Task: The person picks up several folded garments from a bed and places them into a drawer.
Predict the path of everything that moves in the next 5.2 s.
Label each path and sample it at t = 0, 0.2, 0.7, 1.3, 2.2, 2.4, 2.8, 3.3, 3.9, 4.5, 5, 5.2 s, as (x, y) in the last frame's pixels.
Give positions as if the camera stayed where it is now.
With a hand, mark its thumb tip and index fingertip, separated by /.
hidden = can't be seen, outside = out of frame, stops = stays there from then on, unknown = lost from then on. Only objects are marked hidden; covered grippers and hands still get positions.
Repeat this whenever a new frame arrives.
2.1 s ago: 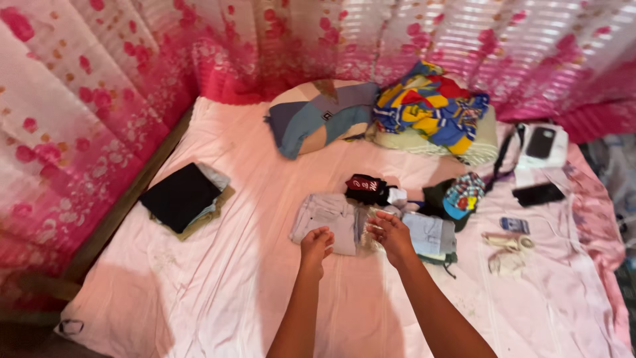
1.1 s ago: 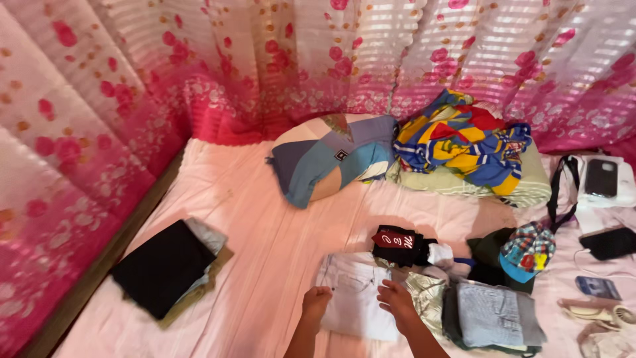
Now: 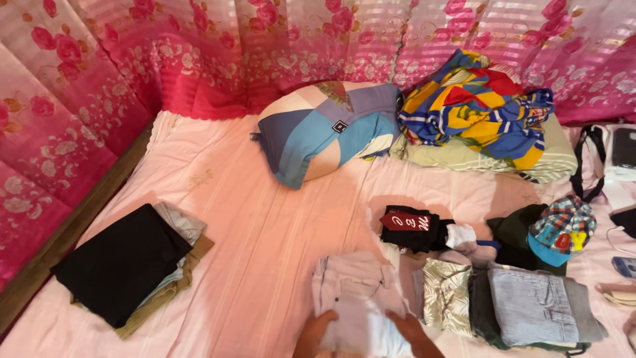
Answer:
folded white jeans: (360, 303) (351, 323) (355, 326) (409, 305) outside outside outside hidden hidden hidden hidden hidden
left hand: (334, 316)/(334, 314) (326, 333)/(322, 317) (320, 346)/(319, 320) (352, 304)/(347, 297) (582, 324)/(569, 316) outside/(622, 326) outside unknown
right hand: (382, 307)/(394, 312) (375, 317)/(387, 320) (391, 318)/(382, 318) (478, 311)/(458, 271) outside outside outside unknown

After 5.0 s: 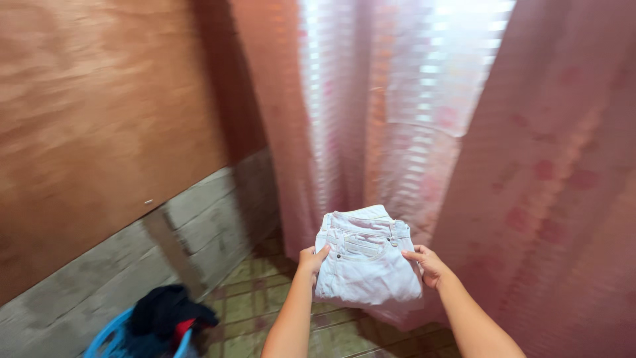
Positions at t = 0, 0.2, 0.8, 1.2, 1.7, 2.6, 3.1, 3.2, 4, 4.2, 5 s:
folded white jeans: (367, 259) (421, 262) (541, 302) (607, 330) outside outside outside outside outside outside outside
left hand: (330, 246)/(331, 249) (381, 246)/(380, 248) (488, 267)/(486, 271) (553, 283)/(547, 288) outside outside outside outside outside outside outside
right hand: (402, 251)/(404, 249) (460, 257)/(461, 256) (597, 313)/(596, 311) outside outside unknown

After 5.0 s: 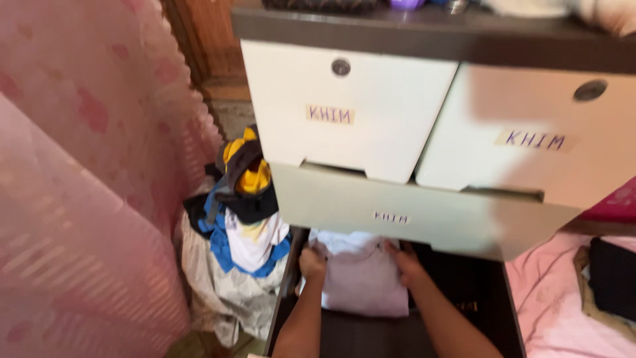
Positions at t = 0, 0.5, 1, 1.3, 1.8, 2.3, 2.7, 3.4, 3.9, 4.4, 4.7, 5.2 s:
folded white jeans: (358, 272) (351, 268) (345, 270) (346, 270) (343, 268) (343, 268) (343, 268) (343, 268) (343, 268) hidden hidden hidden
left hand: (318, 242)/(314, 245) (321, 244)/(311, 230) (349, 288)/(341, 245) (347, 288)/(341, 246) (339, 299)/(334, 263) (334, 305)/(328, 265) (334, 306)/(329, 263) (270, 289)/(264, 270) outside outside unknown
right hand: (385, 244)/(396, 237) (378, 239)/(393, 234) (351, 261)/(361, 235) (351, 262)/(361, 235) (355, 290)/(361, 257) (360, 285)/(371, 248) (365, 288)/(376, 252) (308, 269)/(306, 257) (197, 294)/(196, 264) outside unknown

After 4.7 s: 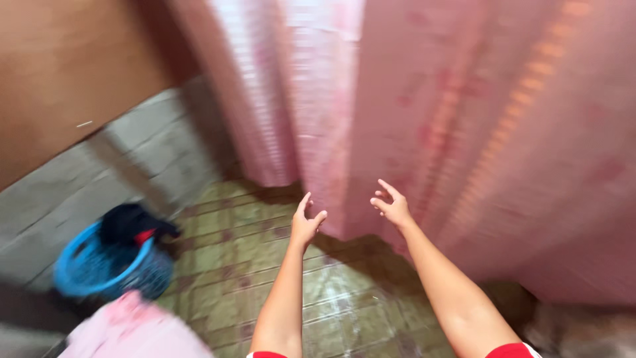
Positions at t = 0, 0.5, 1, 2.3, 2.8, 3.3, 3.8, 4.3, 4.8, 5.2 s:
left hand: (325, 215)/(309, 194) (173, 281)/(152, 271) outside outside outside outside outside outside outside outside
right hand: (373, 201)/(381, 181) (221, 226)/(218, 203) (128, 276)/(109, 256) outside outside outside outside outside outside outside

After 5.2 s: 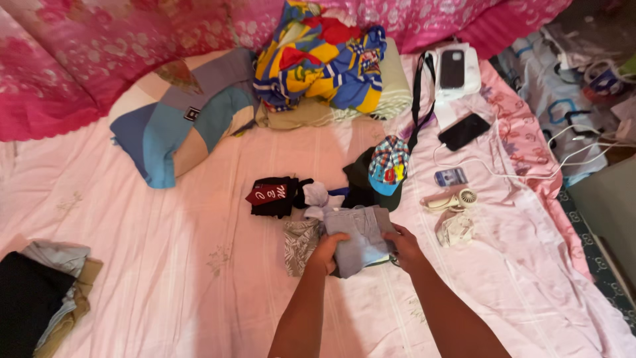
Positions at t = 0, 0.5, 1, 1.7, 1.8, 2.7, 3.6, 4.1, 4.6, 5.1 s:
folded light blue denim shorts: (359, 237) (393, 229) (452, 258) outside outside hidden hidden hidden hidden hidden
left hand: (348, 235)/(347, 228) (378, 227)/(381, 217) (399, 228)/(400, 221) (531, 299)/(524, 286) (581, 328)/(568, 317) outside unknown
right hand: (384, 234)/(386, 224) (445, 224)/(413, 226) (501, 252)/(485, 233) outside outside unknown

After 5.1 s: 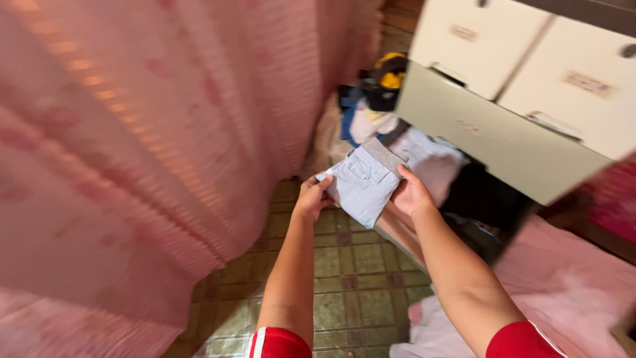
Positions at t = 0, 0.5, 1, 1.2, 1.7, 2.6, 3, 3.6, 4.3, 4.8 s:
folded light blue denim shorts: (364, 182) (440, 190) (459, 194) (460, 201) (465, 212) (478, 200) (484, 203) (482, 198) (483, 198) (481, 190)
left hand: (330, 176)/(330, 173) (406, 181)/(406, 183) (450, 176)/(441, 186) (451, 183)/(440, 189) (455, 193)/(447, 197) (477, 178)/(471, 172) (481, 176)/(465, 165) (479, 187)/(484, 177) (485, 194)/(485, 170) (468, 201)/(473, 179)
right hand: (400, 165)/(390, 159) (476, 174)/(462, 174) (497, 184)/(480, 185) (497, 188)/(483, 189) (484, 216)/(485, 214) (505, 203)/(511, 199) (511, 198)/(517, 196) (500, 198)/(502, 187) (493, 195)/(501, 192) (479, 204)/(495, 193)

